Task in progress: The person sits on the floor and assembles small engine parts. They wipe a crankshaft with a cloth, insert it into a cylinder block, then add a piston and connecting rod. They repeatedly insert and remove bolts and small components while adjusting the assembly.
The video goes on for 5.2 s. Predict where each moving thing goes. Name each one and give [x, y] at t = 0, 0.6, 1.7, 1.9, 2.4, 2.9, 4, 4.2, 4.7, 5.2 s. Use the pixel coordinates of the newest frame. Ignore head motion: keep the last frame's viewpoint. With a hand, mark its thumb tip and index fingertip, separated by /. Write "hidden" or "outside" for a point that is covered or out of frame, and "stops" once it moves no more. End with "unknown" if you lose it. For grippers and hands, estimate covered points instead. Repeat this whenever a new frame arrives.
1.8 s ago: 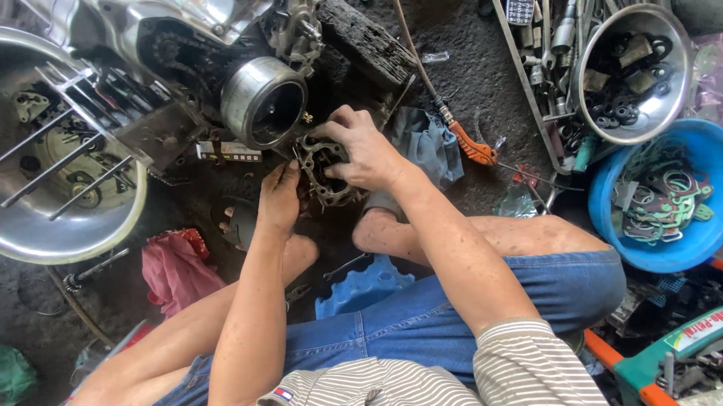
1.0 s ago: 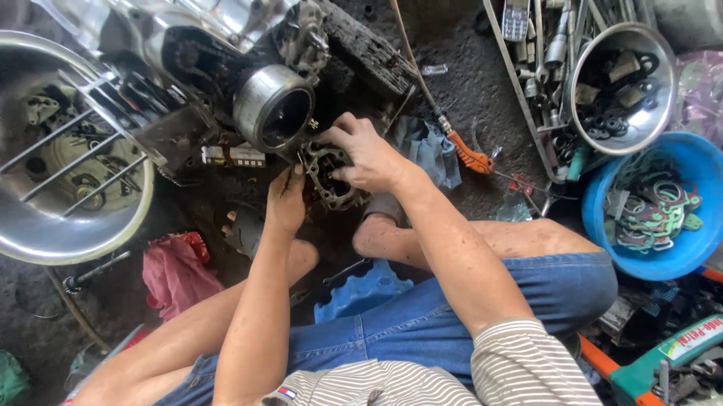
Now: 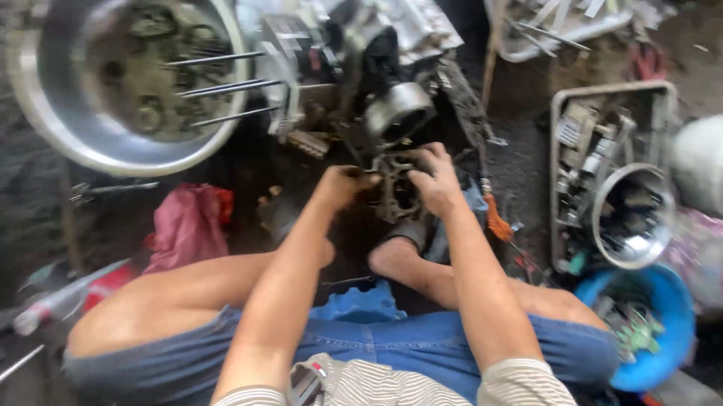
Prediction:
finned metal cylinder head: [398, 186] [395, 181] [392, 175] [391, 184] [390, 169] stops
long steel bolt: hidden hidden hidden hidden hidden [345, 193] [360, 173] stops
left hand: [380, 179]/[373, 179] [386, 178]/[375, 181] [200, 120]/[197, 116] [220, 116]/[214, 104] [248, 159]/[246, 161] [343, 212]/[342, 211] [360, 177]/[359, 179] [362, 175]/[358, 179] [363, 177]/[360, 177] [362, 180]/[363, 175]
right hand: [410, 173]/[405, 154] [410, 177]/[404, 155] [409, 147]/[415, 145] [415, 159]/[418, 158] [375, 187]/[424, 141] [386, 194]/[415, 147] [387, 190]/[409, 148] stops

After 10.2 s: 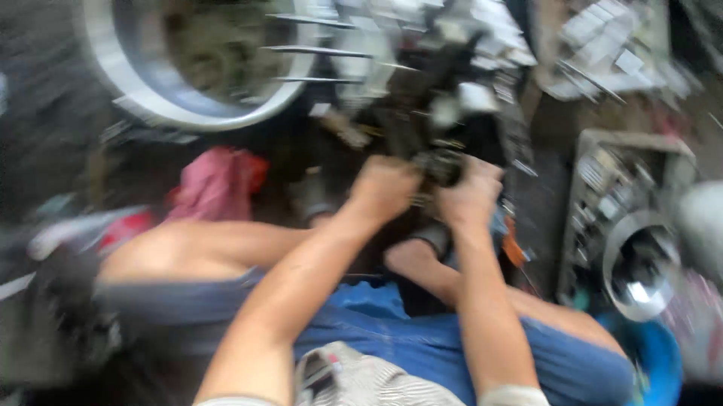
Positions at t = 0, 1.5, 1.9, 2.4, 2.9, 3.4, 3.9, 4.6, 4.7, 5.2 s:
finned metal cylinder head: [439, 173] [447, 181] [456, 247] [450, 276] [450, 282] [461, 297] [452, 299] [550, 365] [561, 377] [579, 382]
long steel bolt: hidden [411, 174] [421, 242] [423, 270] [417, 283] hidden hidden [481, 356] [485, 353] [501, 343]
thick splined steel shaft: hidden hidden [286, 237] [400, 346] [342, 299] [314, 276] [364, 272] [449, 306] [465, 298] [479, 292]
left hand: [406, 187]/[411, 187] [345, 231]/[345, 223] [348, 251]/[342, 243] outside/[398, 319] [342, 225]/[339, 218] [310, 326]/[317, 315] [353, 286]/[355, 265] [472, 355]/[455, 346] [476, 350]/[461, 338] [494, 342]/[467, 325]
right hand: [439, 183]/[460, 162] [438, 196]/[477, 159] [451, 270]/[498, 205] [451, 302]/[495, 238] [447, 309]/[490, 245] [466, 317]/[509, 256] [455, 331]/[494, 265] [502, 380]/[599, 348] [497, 398]/[620, 368] [570, 405]/[584, 403]

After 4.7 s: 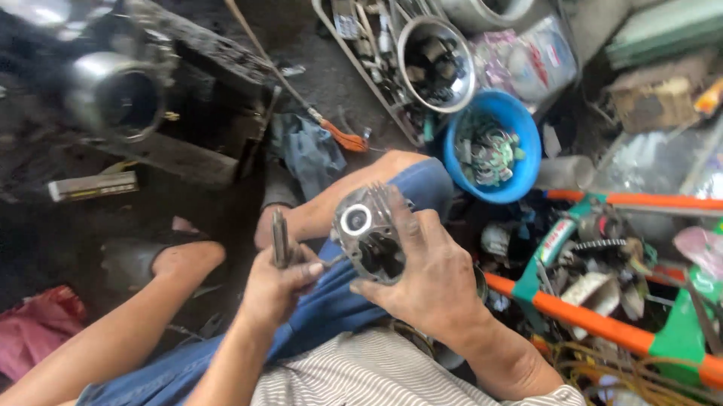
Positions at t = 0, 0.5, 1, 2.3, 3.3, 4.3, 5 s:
finned metal cylinder head: [371, 233] [388, 223] [393, 230] [394, 233] [332, 223] [201, 162] [200, 162]
long steel bolt: [333, 262] [340, 242] [351, 254] hidden [263, 279] hidden hidden
thick splined steel shaft: [279, 239] [283, 225] [291, 242] [345, 272] [210, 274] [167, 203] [173, 194]
left hand: [321, 269]/[309, 270] [333, 248]/[300, 257] [344, 261]/[309, 275] [352, 269]/[351, 268] [254, 277]/[245, 284] [217, 186]/[197, 186] [216, 184]/[193, 186]
right hand: [355, 291]/[389, 189] [395, 245]/[402, 234] [403, 243]/[408, 239] [430, 220]/[420, 230] [362, 193]/[360, 213] [210, 176]/[216, 161] [214, 163]/[223, 160]

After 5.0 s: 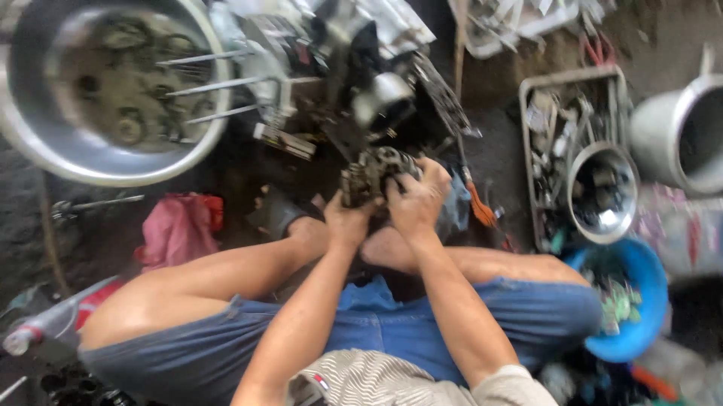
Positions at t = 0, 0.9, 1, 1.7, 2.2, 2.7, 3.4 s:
finned metal cylinder head: [382, 176] [385, 184] [385, 185] [386, 187] [379, 183] [400, 178] [395, 183]
thick splined steel shaft: [348, 188] [345, 192] [347, 194] [353, 188] [348, 188] [49, 344] hidden
left hand: [383, 199]/[364, 190] [380, 199]/[365, 196] [380, 199]/[366, 196] [381, 206]/[365, 205] [377, 200]/[361, 200] [86, 319]/[82, 335] [143, 162]/[150, 162]
right hand: [391, 183]/[399, 184] [418, 176]/[416, 178] [404, 179]/[407, 177] [402, 183]/[405, 187] [418, 168]/[417, 166] [438, 178]/[433, 161] [432, 165]/[429, 151]

